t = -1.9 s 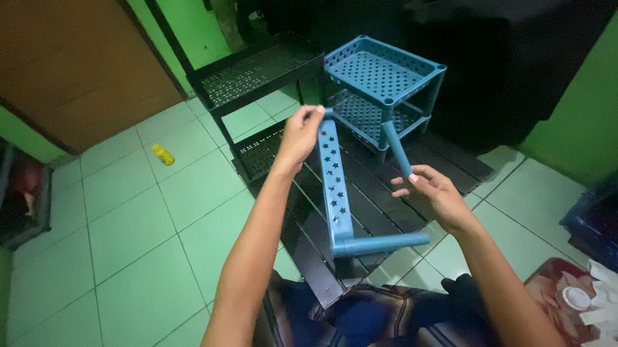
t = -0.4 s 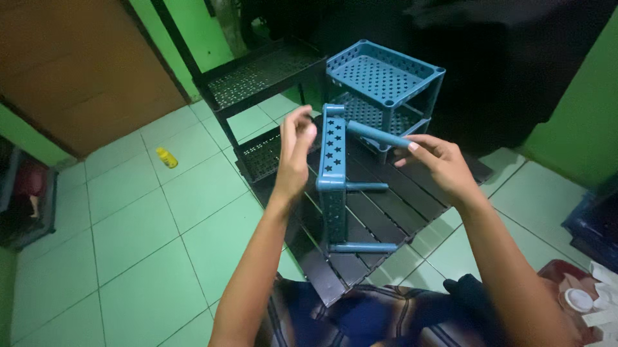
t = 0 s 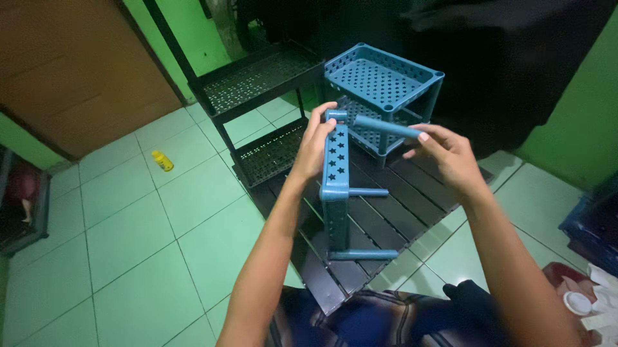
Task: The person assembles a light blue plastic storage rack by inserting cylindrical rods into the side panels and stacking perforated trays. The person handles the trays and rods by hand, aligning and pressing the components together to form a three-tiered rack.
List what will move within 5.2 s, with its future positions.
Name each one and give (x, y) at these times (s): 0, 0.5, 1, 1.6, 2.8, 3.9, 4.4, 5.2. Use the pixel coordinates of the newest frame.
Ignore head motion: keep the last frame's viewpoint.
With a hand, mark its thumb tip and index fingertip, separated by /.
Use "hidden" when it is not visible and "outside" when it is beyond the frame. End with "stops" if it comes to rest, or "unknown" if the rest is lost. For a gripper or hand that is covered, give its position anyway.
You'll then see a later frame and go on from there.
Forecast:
blue perforated tray with legs: (336, 185) (340, 190) (340, 195) (339, 196) (344, 196) (341, 197) (346, 199) (351, 199)
blue plastic rod: (388, 127) (381, 121) (381, 123) (372, 122) stops
left hand: (331, 122)/(335, 105) (334, 127)/(340, 110) (335, 130)/(341, 115) (332, 131)/(337, 107) (335, 131)/(336, 105) (334, 133)/(336, 106) (337, 132)/(342, 110) (345, 112)/(351, 114)
right hand: (420, 135)/(410, 128) (414, 127)/(404, 119) (416, 112)/(413, 135) (378, 132)/(381, 114) (369, 136)/(364, 115) (371, 133)/(376, 118) (368, 138)/(377, 120) (365, 130)/(390, 126)

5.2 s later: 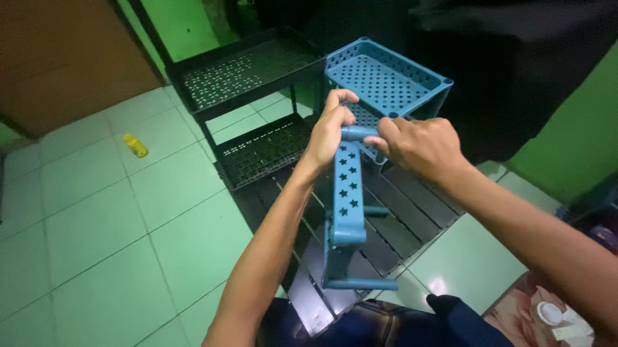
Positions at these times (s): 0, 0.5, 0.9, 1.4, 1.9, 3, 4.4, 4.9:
blue plastic rod: hidden hidden hidden hidden hidden hidden (392, 58) (442, 104)
left hand: (346, 117)/(352, 118) (345, 114)/(356, 104) (340, 106)/(360, 107) (354, 119)/(363, 119) (357, 122)/(366, 120) (359, 122)/(363, 119) (319, 118)/(324, 127) (317, 118)/(324, 125)
right hand: (368, 141)/(396, 138) (373, 130)/(387, 140) (375, 149)/(401, 140) (371, 146)/(402, 145) (380, 132)/(393, 146) (380, 152)/(402, 144) (400, 78)/(400, 60) (443, 124)/(430, 108)

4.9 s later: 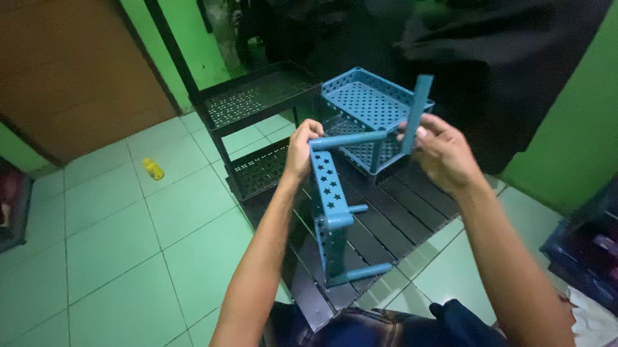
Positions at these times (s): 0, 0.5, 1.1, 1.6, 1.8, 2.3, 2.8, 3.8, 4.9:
blue perforated tray with legs: (331, 210) (326, 201) (334, 211) (334, 180) (335, 177) (337, 176) (333, 177) (339, 178) (341, 181)
blue plastic rod: (353, 139) (348, 132) (358, 140) (356, 122) (358, 119) (358, 118) (357, 119) (369, 122) (371, 124)
blue plastic rod: (416, 114) (413, 145) (392, 180) (383, 187) (377, 180) (373, 177) (374, 178) (367, 183) (368, 185)
left hand: (314, 131)/(319, 137) (301, 124)/(313, 134) (329, 204)/(332, 177) (323, 175)/(333, 163) (322, 168)/(334, 160) (326, 168)/(335, 160) (324, 168)/(338, 147) (328, 168)/(343, 158) (329, 171)/(344, 160)
right hand: (417, 130)/(407, 119) (420, 162)/(412, 146) (410, 193)/(392, 182) (400, 203)/(392, 184) (394, 196)/(384, 174) (389, 191)/(377, 169) (384, 189)/(386, 180) (370, 196)/(374, 170) (372, 197)/(371, 171)

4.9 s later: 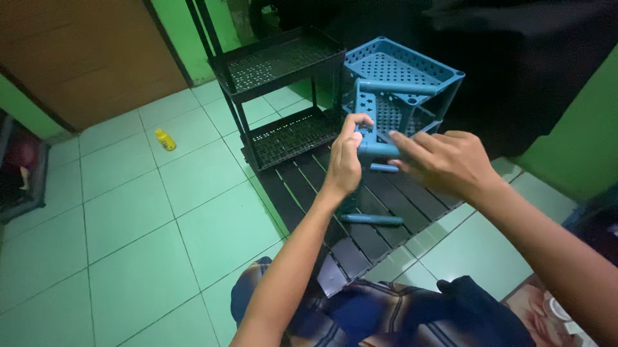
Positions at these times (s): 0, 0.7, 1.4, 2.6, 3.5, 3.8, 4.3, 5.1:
blue perforated tray with legs: (364, 147) (364, 147) (365, 144) (372, 154) (431, 152) (433, 152) (549, 126) outside
blue plastic rod: (392, 150) (387, 150) (390, 151) hidden hidden hidden (566, 213) (606, 226)
blue two-tier plastic rack: (400, 96) (400, 96) (400, 96) (400, 96) (400, 96) (400, 96) (400, 96) (440, 101)
left hand: (353, 135)/(368, 126) (353, 133)/(369, 127) (357, 127)/(366, 124) (350, 175)/(342, 175) (344, 173)/(343, 148) (345, 169)/(345, 146) (374, 156)/(376, 135) (428, 158)/(431, 149)
right hand: (395, 163)/(396, 136) (387, 164)/(394, 141) (384, 166)/(410, 152) (392, 139)/(413, 114) (491, 206)/(517, 157) (493, 206)/(517, 162) outside outside

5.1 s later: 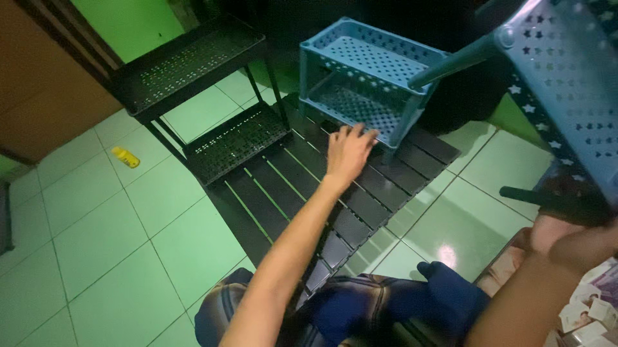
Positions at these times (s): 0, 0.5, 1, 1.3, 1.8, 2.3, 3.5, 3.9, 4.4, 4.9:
blue perforated tray with legs: (575, 96) (567, 91) (461, 71) (422, 55) (333, 63) (337, 59) (340, 61) (340, 62) (337, 66) (349, 60)
blue plastic rod: (546, 200) (542, 205) (522, 174) (493, 144) (430, 129) (436, 124) (432, 130) (433, 130) (431, 133) (452, 114)
blue two-tier plastic rack: (367, 84) (359, 116) (348, 150) (340, 154) (344, 162) stops
left hand: (374, 144)/(375, 133) (389, 172)/(391, 162) (387, 206)/(386, 196) (376, 216)/(370, 200) (267, 158)/(249, 137) (270, 155)/(262, 140) (259, 153)/(260, 144) (259, 155)/(259, 148) (259, 159)/(259, 149) (231, 121)/(245, 111)
right hand: outside/(604, 157) (616, 201)/(601, 167) (577, 127)/(542, 115) (538, 83)/(488, 86) (447, 68)/(433, 49) (445, 61)/(435, 43) (456, 85)/(418, 103) (458, 87)/(416, 96) (461, 82)/(417, 93) (440, 107)/(446, 117)

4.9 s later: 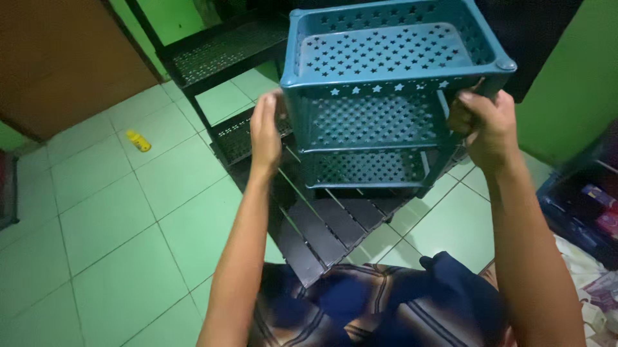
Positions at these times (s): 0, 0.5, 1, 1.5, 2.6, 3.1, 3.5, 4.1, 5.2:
blue perforated tray with legs: (388, 49) (386, 51) (384, 53) (389, 52) (412, 62) (424, 40) (428, 36) (405, 20) (394, 25)
blue plastic rod: (479, 102) (478, 100) (475, 115) (478, 113) (482, 141) (459, 127) (455, 122) (371, 100) (332, 86)
blue two-tier plastic rack: (372, 145) (372, 145) (372, 145) (372, 145) (386, 151) (390, 130) (392, 122) (390, 118) (377, 120)
left hand: (273, 98)/(284, 91) (311, 87)/(307, 77) (306, 94)/(306, 85) (302, 94)/(303, 85) (326, 131)/(312, 118) (331, 104)/(312, 98) (424, 182)/(407, 124) (377, 150)/(363, 117) (339, 132)/(331, 103)
right hand: (468, 95)/(473, 105) (467, 101)/(470, 97) (444, 68)/(442, 60) (446, 74)/(443, 64) (465, 87)/(463, 81) (489, 77)/(499, 72) (500, 75)/(508, 76) (460, 108)/(466, 91) (433, 108)/(432, 99)

